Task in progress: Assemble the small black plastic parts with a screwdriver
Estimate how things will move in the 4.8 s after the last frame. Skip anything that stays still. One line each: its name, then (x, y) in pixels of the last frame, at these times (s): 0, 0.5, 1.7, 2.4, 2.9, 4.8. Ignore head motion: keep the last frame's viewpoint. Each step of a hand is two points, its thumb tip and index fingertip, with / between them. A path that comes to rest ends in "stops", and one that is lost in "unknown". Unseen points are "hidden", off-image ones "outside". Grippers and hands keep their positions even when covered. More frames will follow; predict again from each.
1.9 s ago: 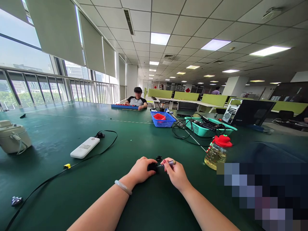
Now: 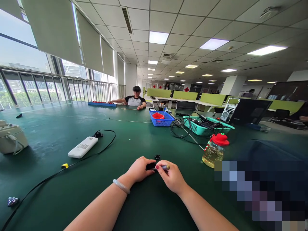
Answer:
screwdriver: (162, 167) (163, 163) (170, 158) (174, 155) (173, 155) (170, 157)
larger black plastic housing: (151, 166) (151, 165) (153, 166) (153, 167) (164, 188) (76, 174)
left hand: (155, 172)/(157, 162) (154, 170)/(157, 162) (155, 169)/(158, 165) (156, 170)/(158, 165) (164, 188)/(167, 187) (72, 165)/(79, 163)
right hand: (158, 164)/(157, 171) (160, 160)/(159, 167) (168, 155)/(165, 156) (174, 151)/(171, 153) (172, 152)/(169, 154) (170, 154)/(166, 156)

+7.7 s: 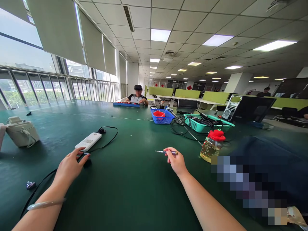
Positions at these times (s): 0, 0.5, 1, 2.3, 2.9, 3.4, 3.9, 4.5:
screwdriver: (167, 152) (167, 152) (166, 153) (166, 152) (164, 153) (163, 153) (165, 153) (165, 144)
larger black plastic housing: (87, 163) (86, 159) (85, 158) (88, 157) (88, 157) (87, 159) (143, 160) (145, 160)
left hand: (88, 153)/(85, 148) (90, 157)/(91, 150) (90, 156)/(89, 151) (90, 156)/(88, 153) (90, 156)/(88, 154) (89, 158)/(86, 155) (141, 163)/(148, 155) (151, 163)/(155, 154)
right hand: (166, 149)/(163, 152) (166, 149)/(163, 152) (165, 149)/(163, 152) (165, 149)/(162, 151) (162, 151)/(159, 153) (163, 151)/(160, 154) (163, 150)/(161, 154) (165, 131)/(165, 132)

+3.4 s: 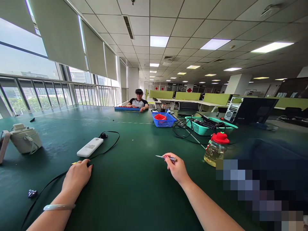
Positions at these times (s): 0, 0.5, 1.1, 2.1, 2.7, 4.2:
screwdriver: (167, 158) (168, 158) (168, 149) (191, 178) (170, 160) (160, 173)
larger black plastic housing: (89, 165) (146, 165) (148, 165) (152, 166) stops
left hand: (91, 164)/(89, 160) (144, 168)/(150, 159) (154, 168)/(158, 159) (153, 169)/(154, 162) (153, 170)/(154, 162) (151, 168)/(154, 160)
right hand: (166, 155)/(163, 158) (166, 155)/(164, 158) (167, 135)/(167, 136) (171, 167)/(186, 184) (172, 149)/(168, 160) (155, 171)/(158, 177)

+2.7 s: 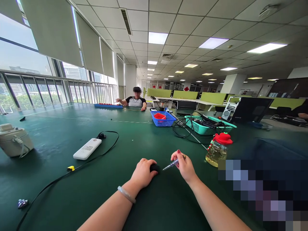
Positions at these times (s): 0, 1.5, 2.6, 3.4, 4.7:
screwdriver: (174, 163) (165, 178) (163, 184) (159, 190) (164, 185)
right hand: (176, 151)/(172, 162) (159, 176)/(162, 182) (158, 180)/(161, 186) (153, 185)/(157, 189) (158, 180)/(160, 185)

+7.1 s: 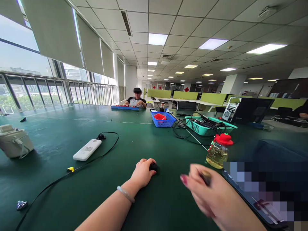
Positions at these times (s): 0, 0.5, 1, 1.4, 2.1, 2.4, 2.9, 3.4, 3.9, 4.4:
screwdriver: (205, 179) (187, 183) (184, 174) (182, 166) (169, 174) (167, 177) (161, 187) (163, 182) (167, 175) (158, 188)
right hand: (182, 176)/(204, 188) (171, 160)/(183, 165) unknown

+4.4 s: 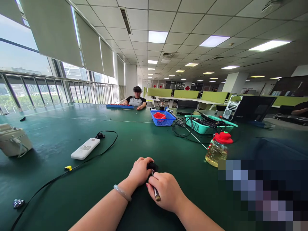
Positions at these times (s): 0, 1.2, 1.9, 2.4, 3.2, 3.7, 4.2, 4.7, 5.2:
screwdriver: (155, 187) (162, 177) (171, 162) (167, 163) (164, 164) (159, 169) (162, 164) (173, 157) (171, 158)
left hand: (150, 171)/(153, 162) (151, 171)/(153, 162) (153, 173)/(155, 163) (153, 174)/(155, 161) (150, 174)/(155, 163) (151, 173)/(155, 164) (151, 172)/(156, 163) (145, 164)/(150, 159) (153, 165)/(153, 160)
right hand: (150, 182)/(153, 188) (159, 172)/(160, 181) (169, 158)/(167, 159) (166, 163)/(166, 161) (165, 164)/(163, 153) (160, 169)/(154, 167) (164, 163)/(162, 160) (176, 154)/(179, 156) (172, 156)/(174, 157)

